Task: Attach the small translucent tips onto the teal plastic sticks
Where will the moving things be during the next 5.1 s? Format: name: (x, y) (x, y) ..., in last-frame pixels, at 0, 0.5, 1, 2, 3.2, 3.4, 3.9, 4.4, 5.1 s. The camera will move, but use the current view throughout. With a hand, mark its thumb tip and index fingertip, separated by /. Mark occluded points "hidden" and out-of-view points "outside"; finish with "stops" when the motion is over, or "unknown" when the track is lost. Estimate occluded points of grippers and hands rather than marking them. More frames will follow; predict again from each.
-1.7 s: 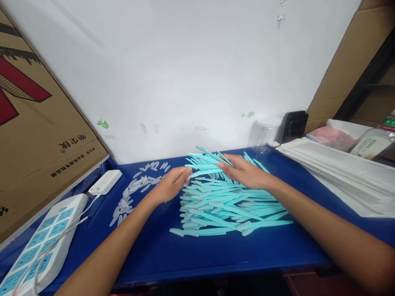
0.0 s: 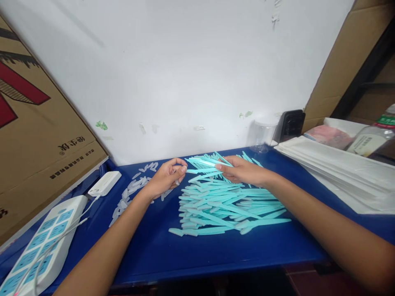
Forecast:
left hand: (189, 167)/(187, 168) (195, 175)/(189, 175) (179, 164)/(181, 167) (185, 169)/(187, 163) (177, 156)/(174, 166) (183, 166)/(173, 166) (179, 169)/(178, 161) (182, 161)/(185, 164) (184, 163)/(184, 168)

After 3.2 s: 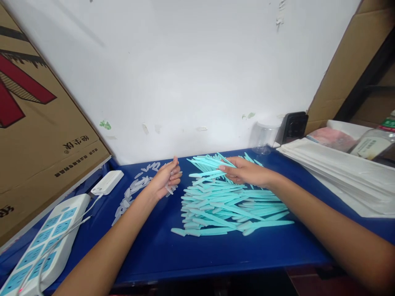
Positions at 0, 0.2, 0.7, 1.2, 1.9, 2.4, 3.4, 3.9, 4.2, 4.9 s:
left hand: (180, 156)/(177, 166) (186, 166)/(175, 166) (181, 169)/(181, 162) (185, 161)/(187, 165) (187, 163)/(186, 168) (186, 162)/(187, 164) (194, 167)/(190, 173) (186, 162)/(188, 165) (179, 168)/(184, 162) (185, 163)/(189, 168)

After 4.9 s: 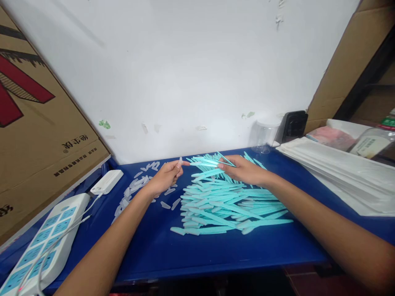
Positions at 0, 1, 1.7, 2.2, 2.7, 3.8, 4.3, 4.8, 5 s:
bunch of teal plastic sticks: (212, 167) (212, 168) (211, 173) (210, 176) (211, 179) (213, 165) stops
small translucent tip: hidden hidden hidden hidden hidden hidden hidden (179, 170) (175, 160)
left hand: (185, 162)/(189, 167) (185, 165)/(178, 174) (189, 169)/(185, 175) (190, 172)/(185, 177) (192, 179)/(187, 183) (180, 167)/(182, 158) (179, 165)/(183, 165) (185, 169)/(186, 162) (179, 157)/(181, 159)
right hand: (217, 166)/(226, 172) (218, 170)/(228, 174) (218, 175)/(222, 178) (218, 176)/(227, 180) (218, 178)/(235, 180) (220, 163)/(225, 171) stops

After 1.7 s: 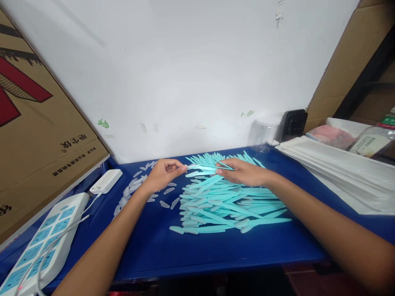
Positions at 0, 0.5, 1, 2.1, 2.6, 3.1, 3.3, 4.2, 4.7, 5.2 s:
bunch of teal plastic sticks: (210, 172) (209, 175) (210, 178) (212, 164) (211, 164) (212, 163) (211, 165) (204, 183) (204, 186) (203, 187)
small translucent tip: hidden hidden hidden hidden hidden (178, 169) (174, 159) (194, 165) (198, 167) (198, 169)
left hand: (188, 169)/(184, 174) (188, 171)/(184, 176) (191, 178)/(186, 183) (179, 167)/(181, 157) (178, 165)/(182, 165) (184, 168)/(186, 161) (178, 156)/(180, 159) (193, 167)/(193, 162) (195, 169)/(198, 166) (195, 166)/(197, 169)
right hand: (216, 174)/(221, 177) (216, 175)/(226, 179) (216, 178)/(234, 179) (219, 162)/(224, 170) (218, 164)/(226, 171) (218, 163)/(225, 170) (219, 164)/(227, 172) (211, 184)/(221, 186) (212, 185)/(223, 189) (211, 188)/(225, 190)

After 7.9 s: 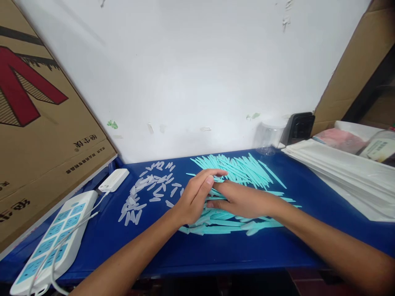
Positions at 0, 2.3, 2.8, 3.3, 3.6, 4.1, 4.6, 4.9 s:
small translucent tip: hidden hidden hidden (238, 161) (220, 163) (209, 171) (185, 163) (188, 164)
right hand: (208, 207)/(202, 197) (216, 175)/(224, 178) (218, 176)/(224, 178) (230, 162)/(232, 163) (224, 164)/(225, 164) (215, 174)/(213, 175) (229, 167)/(229, 169) (230, 170)/(232, 169)

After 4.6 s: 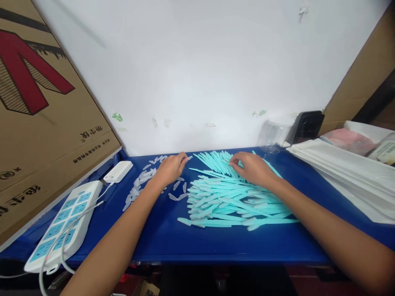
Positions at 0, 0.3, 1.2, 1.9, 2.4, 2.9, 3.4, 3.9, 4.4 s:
small translucent tip: (189, 158) (191, 159) (200, 163) (204, 164) (207, 169) hidden hidden hidden hidden
teal plastic stick: hidden hidden (233, 155) (220, 162) (220, 171) (219, 183) hidden hidden hidden
teal plastic stick: (205, 172) (205, 172) (205, 172) (205, 172) (205, 172) (205, 172) (212, 172) (214, 168) (218, 173)
left hand: (188, 159)/(187, 162) (191, 160)/(190, 162) (201, 164)/(201, 167) (204, 164)/(205, 169) (209, 171)/(211, 173) (196, 164)/(199, 164) (194, 169)/(194, 171) (196, 165)/(197, 169) (191, 173)/(186, 171)
right hand: (232, 163)/(233, 166) (233, 166)/(235, 165) (238, 158)/(237, 160) (227, 160)/(224, 163) (222, 169)/(220, 172) (220, 180)/(220, 183) (226, 172)/(225, 176) (224, 169)/(225, 168) (229, 160)/(229, 164)

